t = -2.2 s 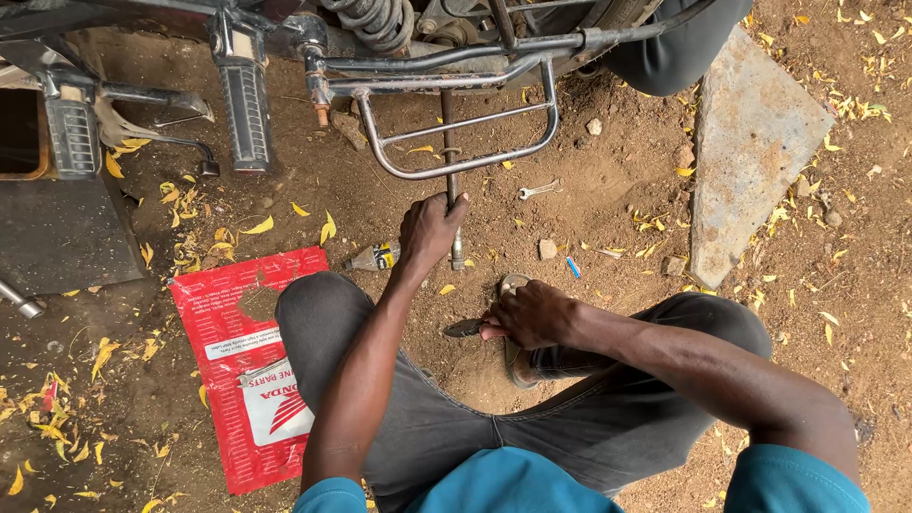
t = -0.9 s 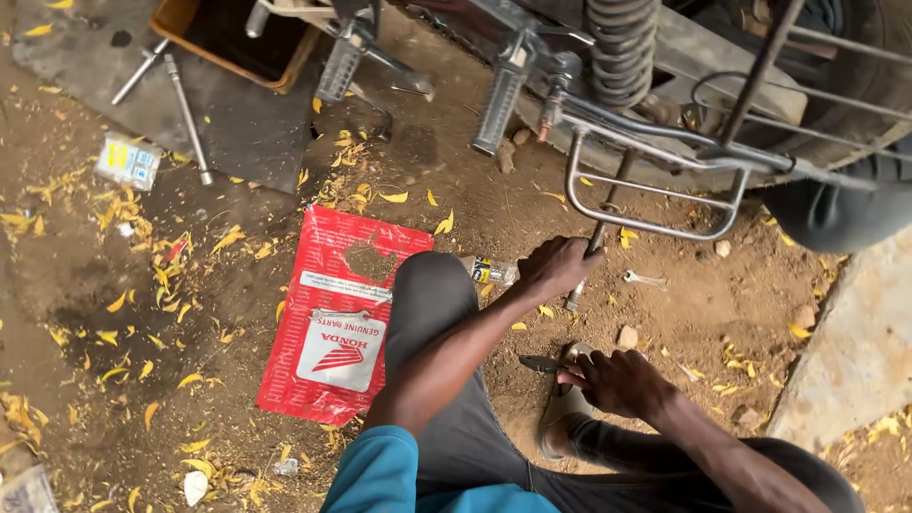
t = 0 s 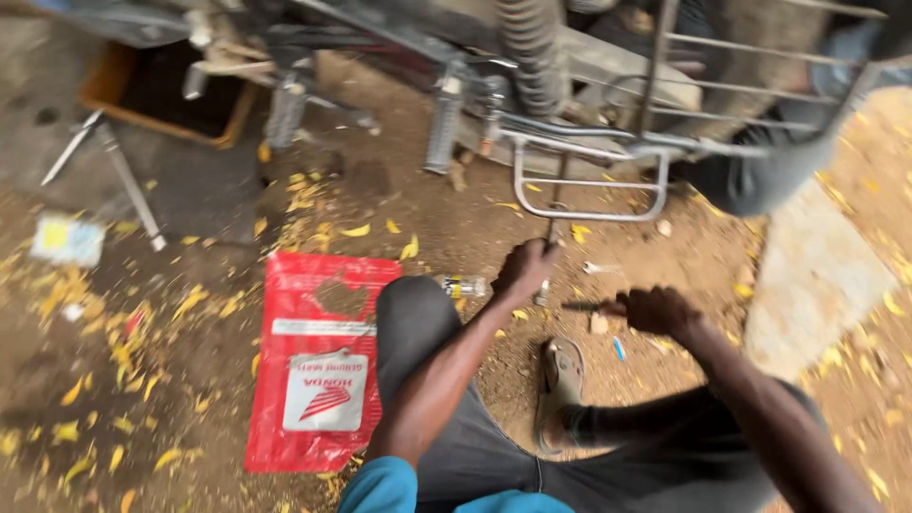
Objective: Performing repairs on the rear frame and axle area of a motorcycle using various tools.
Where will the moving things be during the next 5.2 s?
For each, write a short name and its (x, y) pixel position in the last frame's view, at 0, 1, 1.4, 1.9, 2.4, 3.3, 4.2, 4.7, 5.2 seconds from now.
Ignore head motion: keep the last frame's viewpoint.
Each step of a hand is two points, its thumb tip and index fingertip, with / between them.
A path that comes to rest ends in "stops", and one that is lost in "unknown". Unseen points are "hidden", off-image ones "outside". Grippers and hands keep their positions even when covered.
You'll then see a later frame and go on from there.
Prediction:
long steel axle rod: (551, 225) (555, 198) (561, 230) (570, 247) (562, 247) (578, 230) (580, 218) stops
red-handled pliers: (604, 308) (683, 282) (666, 258) (600, 286) (590, 286) (573, 285) stops
left hand: (563, 249)/(557, 261) (557, 228)/(547, 252) (560, 257)/(556, 278) (551, 272)/(549, 281) (530, 265)/(541, 271) (512, 289)/(531, 282) (509, 277)/(535, 274) stops
right hand: (616, 309)/(620, 296) (685, 281)/(695, 275) (670, 257)/(667, 241) (603, 306)/(602, 284) (597, 319)/(594, 310) (752, 152)/(770, 129) (722, 111)/(724, 111) (713, 114)/(731, 100) (704, 116)/(718, 97)

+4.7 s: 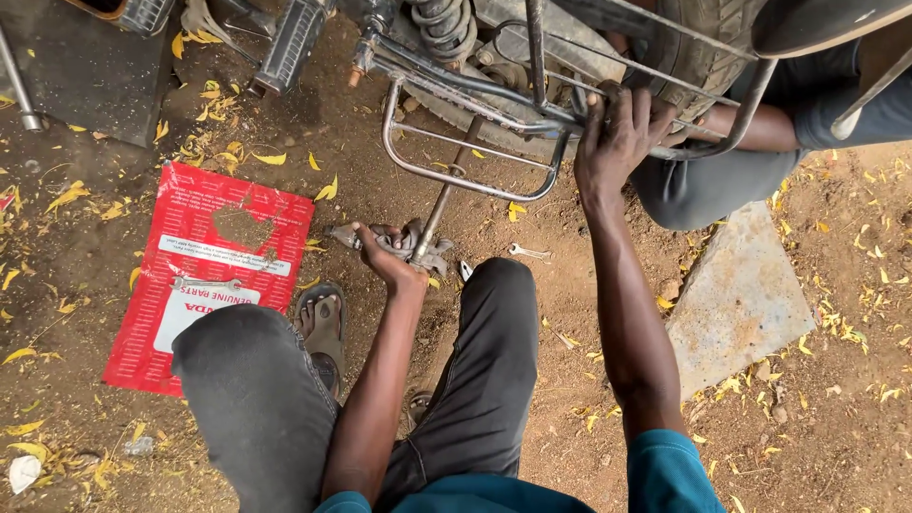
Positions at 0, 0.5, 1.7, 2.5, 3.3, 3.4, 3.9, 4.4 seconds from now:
right hand: (597, 103)/(618, 93) (591, 106)/(607, 87) (592, 88)/(602, 76) (596, 87)/(607, 78) (592, 88)/(605, 79) (596, 89)/(605, 78) (605, 90)/(618, 82) (590, 92)/(603, 83)

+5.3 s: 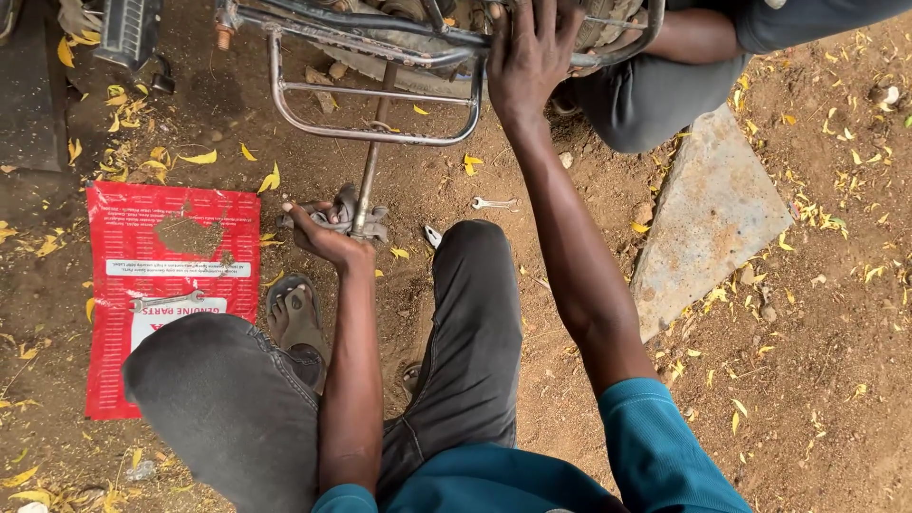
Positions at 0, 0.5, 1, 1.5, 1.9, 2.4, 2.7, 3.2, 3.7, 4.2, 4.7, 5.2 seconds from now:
left hand: (287, 208)/(316, 213) (287, 209)/(311, 208) (289, 207)/(314, 208) (301, 216)/(326, 216) (309, 213)/(334, 213) (304, 208)/(331, 214) (306, 208)/(331, 214) (305, 209)/(329, 212) (306, 210)/(333, 215) (311, 211)/(336, 217) (310, 214)/(333, 219) (305, 216)/(334, 221)

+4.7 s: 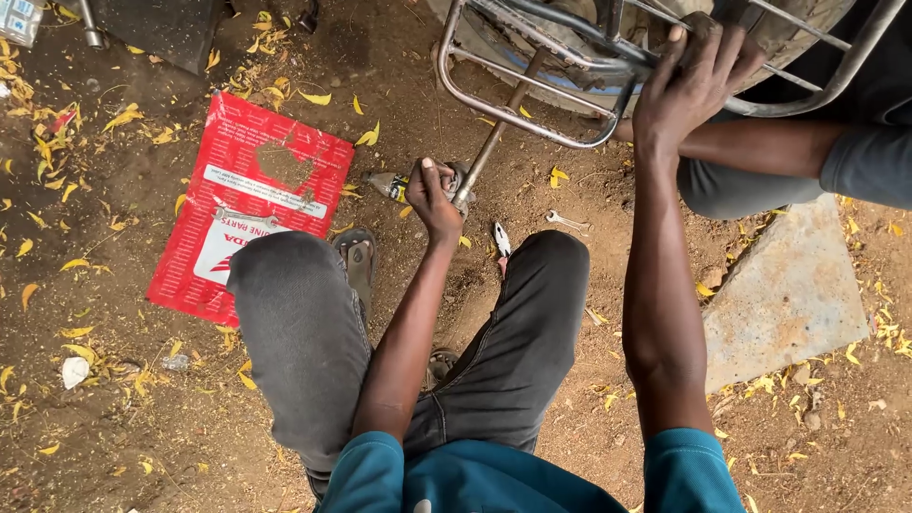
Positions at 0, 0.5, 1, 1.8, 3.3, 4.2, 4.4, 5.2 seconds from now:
grey rag: (453, 185) (454, 184) (464, 186) (483, 203) (464, 166) stops
left hand: (428, 163)/(446, 175) (425, 163)/(447, 177) (414, 165)/(436, 173) (416, 158)/(438, 174) (453, 173)/(466, 183) (445, 164)/(464, 177) stops
right hand: (682, 36)/(709, 20) (681, 37)/(711, 22) (692, 49)/(722, 31) (690, 54)/(711, 44) (683, 47)/(694, 34) (677, 48)/(699, 39) (683, 41)/(698, 35) (681, 37)/(694, 30)

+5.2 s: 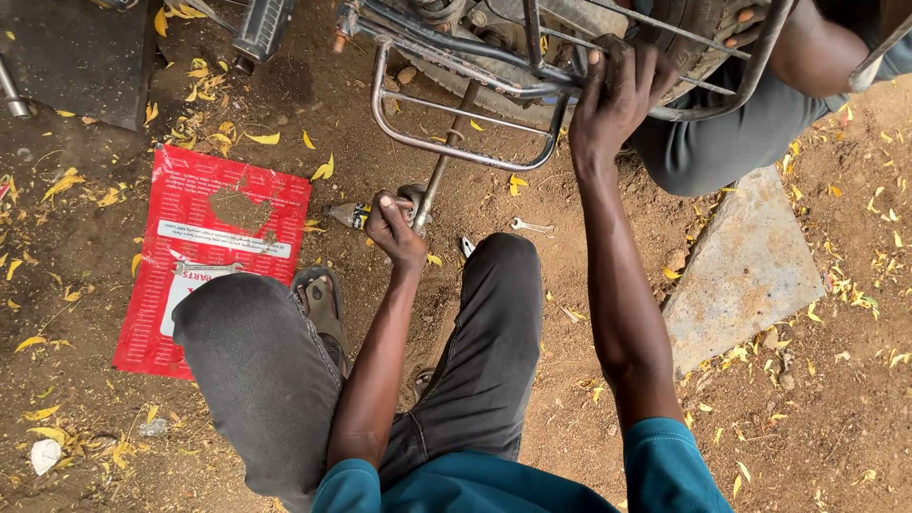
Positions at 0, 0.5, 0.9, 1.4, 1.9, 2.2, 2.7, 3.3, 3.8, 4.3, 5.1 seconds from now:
long steel axle rod: (447, 154) (449, 150) (465, 170) (460, 163) (444, 178) (438, 172) (448, 165) stops
grey rag: (412, 201) (432, 217) (439, 230) (432, 226) (410, 220) (409, 215) (407, 213) (399, 215) stops
left hand: (384, 201)/(406, 211) (374, 193)/(396, 208) (391, 215)/(410, 227) (395, 191)/(417, 204) (380, 196)/(403, 201) (367, 199)/(387, 197) (359, 210)/(388, 208) (367, 207)/(393, 206) (369, 203)/(394, 208) stops
right hand: (591, 51)/(603, 42) (580, 98)/(630, 90) (593, 114)/(601, 124) (603, 131)/(569, 119) (558, 234)/(552, 227) (524, 264)/(520, 260) (539, 249)/(538, 248) (539, 166)/(534, 161) (549, 119)/(544, 111) (550, 105)/(536, 105) (552, 111)/(538, 106)

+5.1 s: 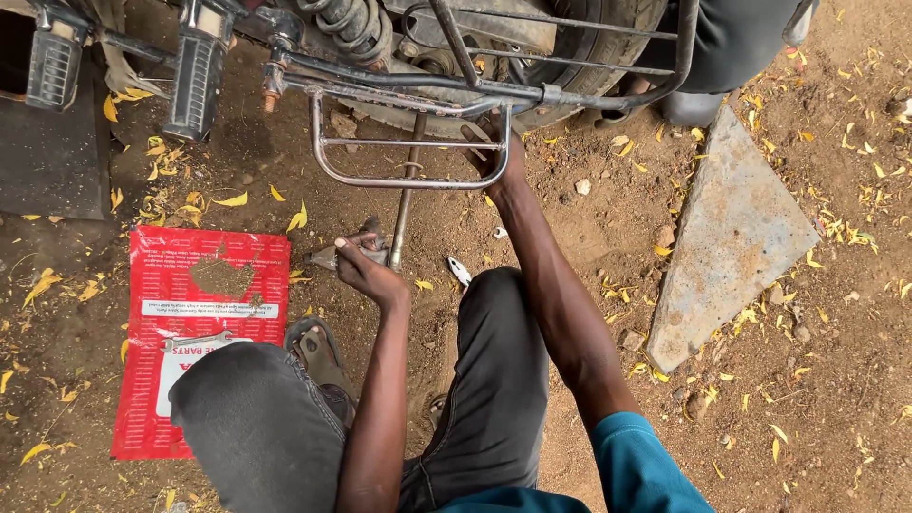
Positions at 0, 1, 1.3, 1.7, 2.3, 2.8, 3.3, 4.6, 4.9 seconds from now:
grey rag: (372, 244) (372, 240) (372, 237) (379, 235) (382, 228) (379, 226) (382, 229) (417, 266) (416, 267)
left hand: (341, 243)/(370, 244) (344, 242)/(373, 243) (346, 238)/(374, 240) (348, 237)/(376, 240) (348, 235)/(377, 237) (352, 230)/(379, 234) (354, 231)/(380, 237) (408, 228)/(413, 224) (407, 229)/(412, 225)
right hand: (497, 113)/(484, 110) (500, 71)/(525, 57) (482, 72)/(532, 56) (555, 78)/(564, 70) (556, 144)/(562, 134) (535, 82)/(503, 93) (511, 99)/(495, 97) (423, 124)/(417, 122) (423, 124)/(417, 121)

